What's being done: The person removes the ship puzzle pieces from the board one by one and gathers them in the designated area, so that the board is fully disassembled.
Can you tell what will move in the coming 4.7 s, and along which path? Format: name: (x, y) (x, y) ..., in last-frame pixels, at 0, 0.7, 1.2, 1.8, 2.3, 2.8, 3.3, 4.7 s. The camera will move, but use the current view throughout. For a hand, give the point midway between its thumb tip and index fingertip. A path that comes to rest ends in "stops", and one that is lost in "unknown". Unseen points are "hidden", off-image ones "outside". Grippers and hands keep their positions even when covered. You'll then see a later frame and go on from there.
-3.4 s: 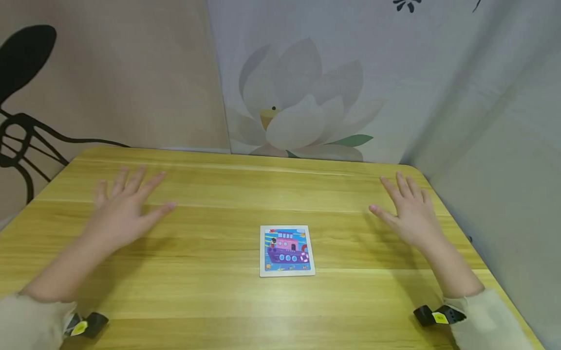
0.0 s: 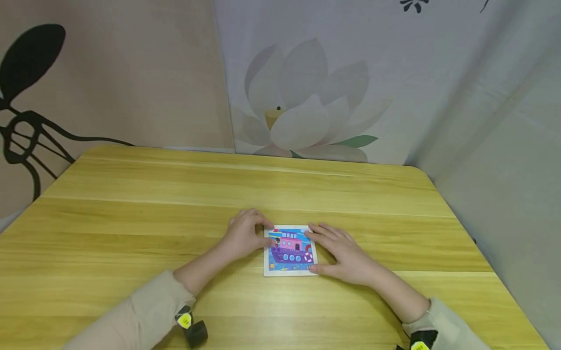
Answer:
striped corner puzzle piece with a child's head: (275, 236) (275, 236) (275, 236) (275, 234) (275, 232) (259, 227) (238, 227) (187, 225)
left hand: (270, 237) (270, 236) (270, 236) (269, 235) (267, 229) (251, 225) (230, 224) (180, 220)

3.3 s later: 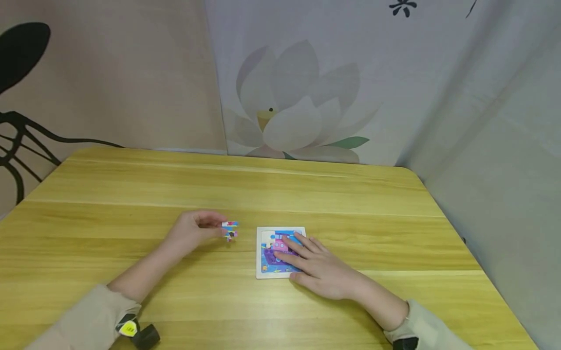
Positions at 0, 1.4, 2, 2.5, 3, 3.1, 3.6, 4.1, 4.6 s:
striped corner puzzle piece with a child's head: (230, 229) (178, 228) stops
left hand: (222, 226) (171, 223) (172, 225) (173, 227) (173, 227) (173, 226) (181, 217) (209, 225) (240, 233)

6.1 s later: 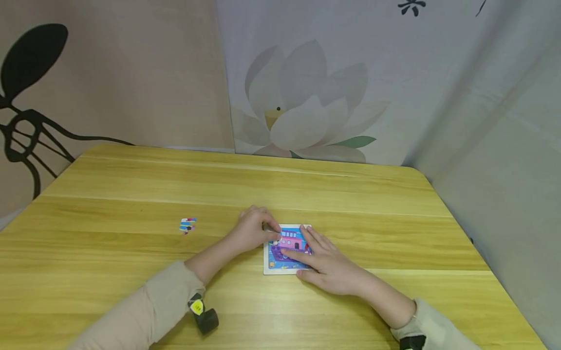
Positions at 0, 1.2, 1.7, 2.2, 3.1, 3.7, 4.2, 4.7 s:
blue puzzle piece with ship cabin windows: (288, 234) (288, 234) (288, 234) (289, 234) (292, 231) (284, 231) (268, 232) (248, 231)
left hand: (275, 236) (276, 236) (277, 235) (280, 234) (281, 228) (274, 227) (261, 228) (243, 228)

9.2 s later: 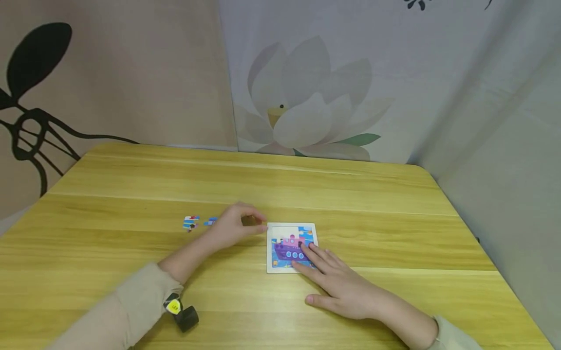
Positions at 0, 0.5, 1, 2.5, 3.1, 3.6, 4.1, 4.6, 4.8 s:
light blue corner puzzle piece with an orange spot: (306, 232) (306, 232) (306, 232) (307, 233) (307, 232) (300, 228) (285, 227) (262, 222) (255, 220)
left hand: (262, 226) (285, 230) (294, 237) (300, 232) (299, 226) (294, 223) (280, 220) (258, 215) (249, 214)

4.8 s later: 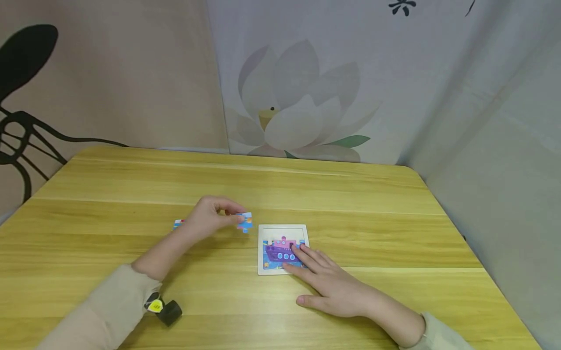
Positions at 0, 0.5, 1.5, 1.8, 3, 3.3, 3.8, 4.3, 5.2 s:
light blue corner puzzle piece with an orange spot: (245, 222) (236, 222) (232, 223) stops
left hand: (240, 216) (232, 217) (228, 220) (229, 220) (242, 221) (249, 228) (260, 240) (264, 246) (263, 249)

